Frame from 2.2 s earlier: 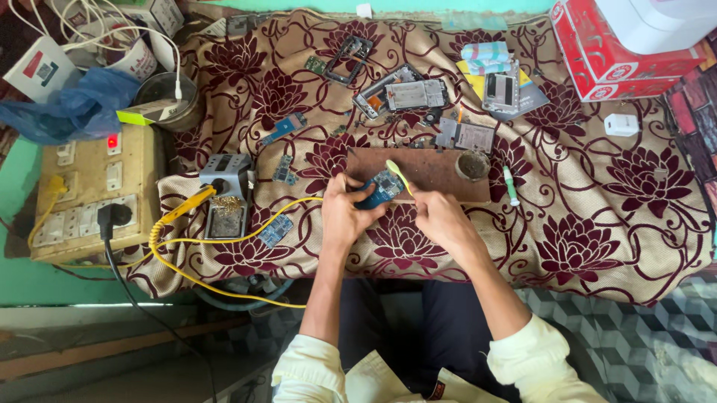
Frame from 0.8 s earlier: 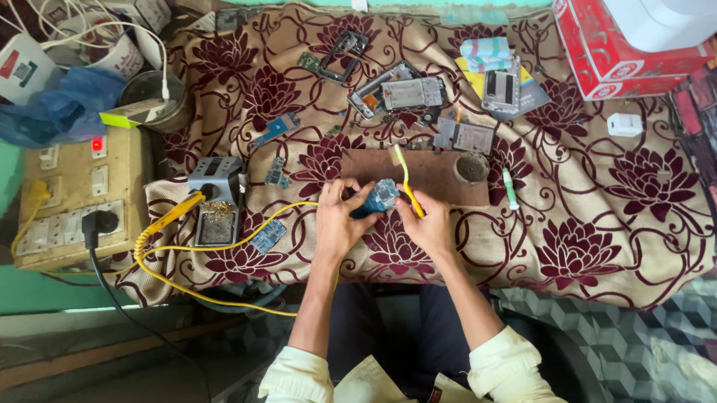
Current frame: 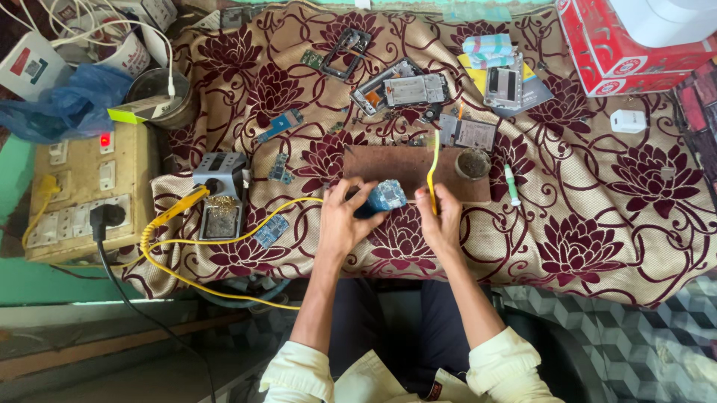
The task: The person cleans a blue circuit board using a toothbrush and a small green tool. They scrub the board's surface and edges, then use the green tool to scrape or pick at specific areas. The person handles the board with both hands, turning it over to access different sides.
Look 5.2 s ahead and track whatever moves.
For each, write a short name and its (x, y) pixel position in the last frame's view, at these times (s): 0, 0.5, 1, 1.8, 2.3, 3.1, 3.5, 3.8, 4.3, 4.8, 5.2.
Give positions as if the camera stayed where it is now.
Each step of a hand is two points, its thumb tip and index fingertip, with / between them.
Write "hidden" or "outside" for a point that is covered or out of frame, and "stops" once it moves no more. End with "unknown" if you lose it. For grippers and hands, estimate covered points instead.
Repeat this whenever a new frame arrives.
blue circuit board with screen: (381, 198) (431, 251) (457, 279) (459, 270) (390, 188) (367, 187) (374, 189) (375, 193) (370, 186) (375, 193) (375, 190)
yellow and green toothbrush: (431, 176) (436, 170) (433, 172) (436, 172) (436, 150) (427, 164) stops
small green screwdriver: (511, 182) (511, 182) (511, 182) (511, 182) (511, 182) (437, 223) (416, 231) (412, 228) (400, 216) (398, 218) (393, 211)
left hand: (382, 218)/(373, 186) (445, 280)/(419, 220) (485, 330)/(446, 260) (469, 298)/(447, 238) (395, 207)/(382, 163) (362, 216)/(390, 190) (378, 193)/(382, 180) (376, 195)/(382, 177) (371, 197)/(386, 181) stops
right hand: (419, 192)/(416, 196) (423, 189)/(425, 197) (419, 192)/(422, 201) (437, 187)/(425, 199) (442, 192)/(452, 170) (443, 235)/(437, 215) (416, 235)/(412, 220) (417, 234)/(412, 220) (404, 217)/(411, 220) (400, 219)/(406, 227) (395, 215)/(402, 224)

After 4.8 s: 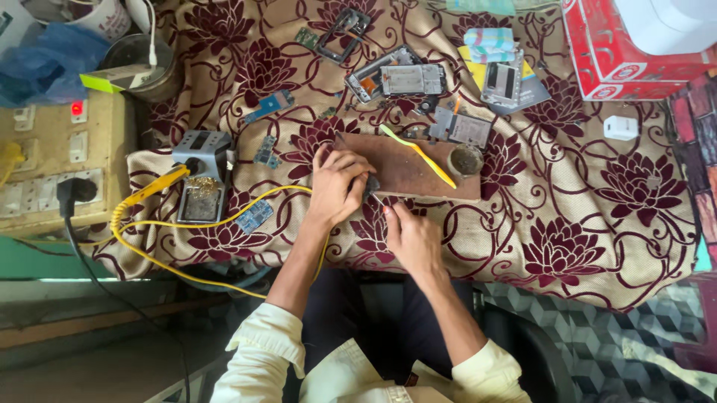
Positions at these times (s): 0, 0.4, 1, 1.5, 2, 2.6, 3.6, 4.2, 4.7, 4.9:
blue circuit board with screen: (365, 179) (365, 176) (356, 174) (354, 181) (351, 174) (349, 176) (365, 214) (355, 224) (372, 217) (374, 221)
small green screwdriver: (387, 207) (383, 202) (382, 201) (369, 210) (363, 200) (356, 204) (454, 248) (463, 286) (471, 323) (475, 340)
left hand: (363, 180)/(371, 172) (362, 180)/(373, 169) (349, 176)/(361, 168) (346, 179)/(360, 174) (343, 175)/(357, 169) (339, 173)/(354, 168) (355, 198)/(381, 175) (290, 204)/(372, 172) (305, 182)/(374, 143) (310, 186)/(348, 139)
right hand: (388, 208)/(394, 216) (384, 203)/(390, 213) (384, 200)/(387, 203) (373, 206)/(376, 211) (374, 199)/(379, 202) (364, 203)/(366, 207) (434, 239)/(426, 238) (523, 306)/(513, 290) (488, 336)/(475, 313) (451, 326)/(440, 298)

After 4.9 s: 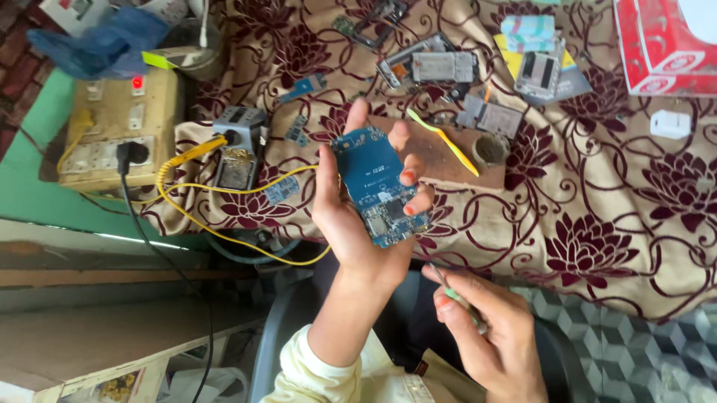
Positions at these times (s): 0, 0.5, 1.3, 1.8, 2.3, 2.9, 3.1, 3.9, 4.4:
blue circuit board with screen: (379, 186) (365, 194) (357, 196) (361, 197) (355, 202) (337, 214) (352, 224) (365, 231) (351, 230)
small green screwdriver: (454, 296) (438, 285) (444, 289) (435, 281) (433, 272) (464, 273) (452, 260) (460, 261) (436, 274)
left hand: (321, 147)/(359, 105) (330, 147)/(348, 129) (363, 210)/(337, 143) (368, 214)/(343, 147) (354, 213)/(321, 153) (345, 220)/(298, 172) (367, 237)/(321, 190) (381, 249)/(343, 196) (352, 225)/(322, 188)
right hand: (448, 301)/(441, 273) (436, 286)/(428, 253) (429, 281)/(429, 265) (424, 279)/(432, 272) (420, 273)/(422, 269) (430, 263)/(440, 262) (427, 256)/(433, 249) (441, 261)/(434, 265) (437, 272)/(430, 265)

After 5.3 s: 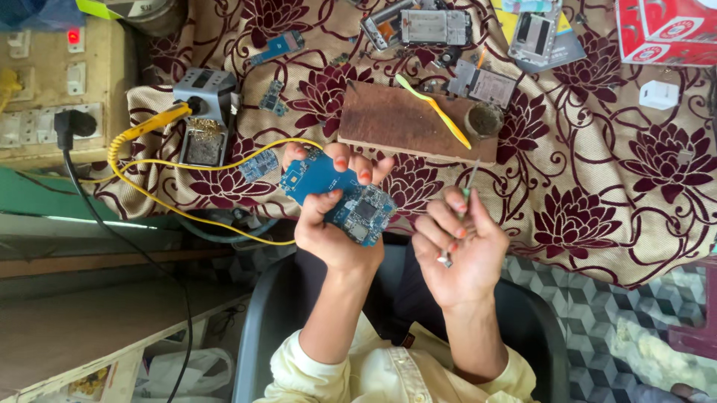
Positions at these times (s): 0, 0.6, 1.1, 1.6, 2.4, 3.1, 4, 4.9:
blue circuit board with screen: (337, 196) (361, 208) (362, 187) (374, 200) (336, 197) (327, 136) (353, 119) (354, 121)
yellow and green toothbrush: (436, 109) (436, 109) (436, 109) (436, 109) (436, 109) (436, 109) (391, 134) (390, 136)
small green screwdriver: (460, 207) (491, 47) (509, 182) (475, 255) (426, 238) (557, 143) (537, 149) (537, 149)
left hand: (333, 197)/(303, 153) (351, 205)/(332, 158) (315, 161)/(337, 131) (318, 180)/(347, 148) (277, 188)/(302, 153) (308, 114)/(296, 95) (351, 131)/(347, 102) (353, 130)/(350, 105)
right hand: (475, 187)/(464, 210) (533, 13)/(502, 21) (530, 176)/(496, 186) (449, 258)/(442, 244) (428, 234)/(422, 230) (558, 151)/(560, 140) (410, 162)/(401, 147) (410, 171)/(403, 158)

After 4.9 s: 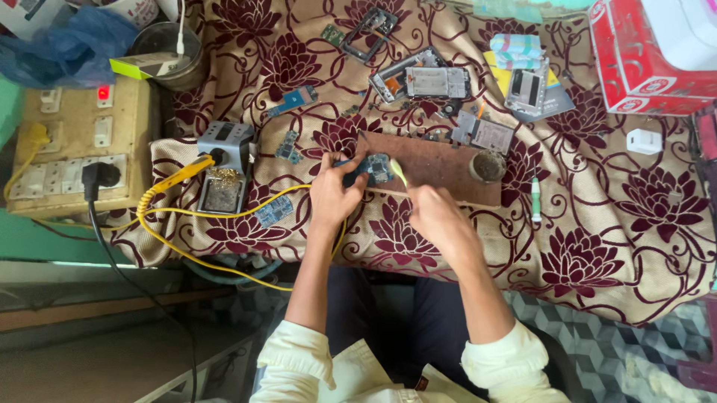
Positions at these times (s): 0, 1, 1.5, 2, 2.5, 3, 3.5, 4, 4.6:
blue circuit board with screen: (365, 170) (367, 170) (368, 168) (368, 178) (378, 193) (381, 204) (386, 202) (387, 201) (387, 183)
yellow and green toothbrush: (408, 189) (402, 187) (410, 205) (460, 203) (445, 200) (444, 198) (446, 198) (448, 198) (429, 195)
left hand: (365, 178)/(362, 155) (366, 178)/(363, 155) (367, 176)/(357, 153) (369, 182)/(359, 164) (371, 201)/(369, 180) (345, 208)/(370, 194) (362, 195)/(357, 191) (368, 194)/(364, 182) (361, 197)/(368, 189)
right hand: (420, 216)/(412, 203) (408, 212)/(405, 193) (417, 224)/(411, 205) (432, 204)/(446, 222) (414, 204)/(409, 197) (414, 213)/(412, 205) (419, 210)/(415, 207) (418, 209)/(415, 205) (404, 203)/(402, 202)

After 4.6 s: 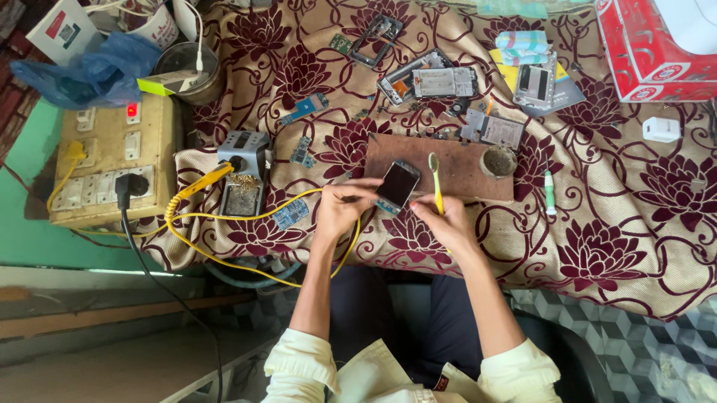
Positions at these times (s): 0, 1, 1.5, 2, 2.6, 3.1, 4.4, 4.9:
blue circuit board with screen: (397, 187) (401, 183) (393, 184) (396, 182) (384, 175) (391, 179) (373, 186) (374, 185)
yellow and green toothbrush: (438, 196) (436, 192) (433, 191) (433, 191) (459, 180) stops
small green screwdriver: (549, 190) (549, 190) (549, 190) (549, 190) (549, 190) (554, 192) (450, 215) (449, 216)
left hand: (371, 201)/(377, 193) (377, 209)/(380, 176) (384, 215)/(381, 170) (386, 217)/(378, 166) (391, 204)/(384, 184) (402, 205)/(394, 172) (392, 204)/(383, 181) (388, 208)/(387, 184)
right hand: (414, 205)/(412, 205) (404, 206)/(409, 204) (404, 202)/(407, 199) (404, 200)/(408, 199) (444, 188)/(452, 172) (545, 197)/(558, 184) (429, 203)/(424, 197) (428, 200)/(424, 204)

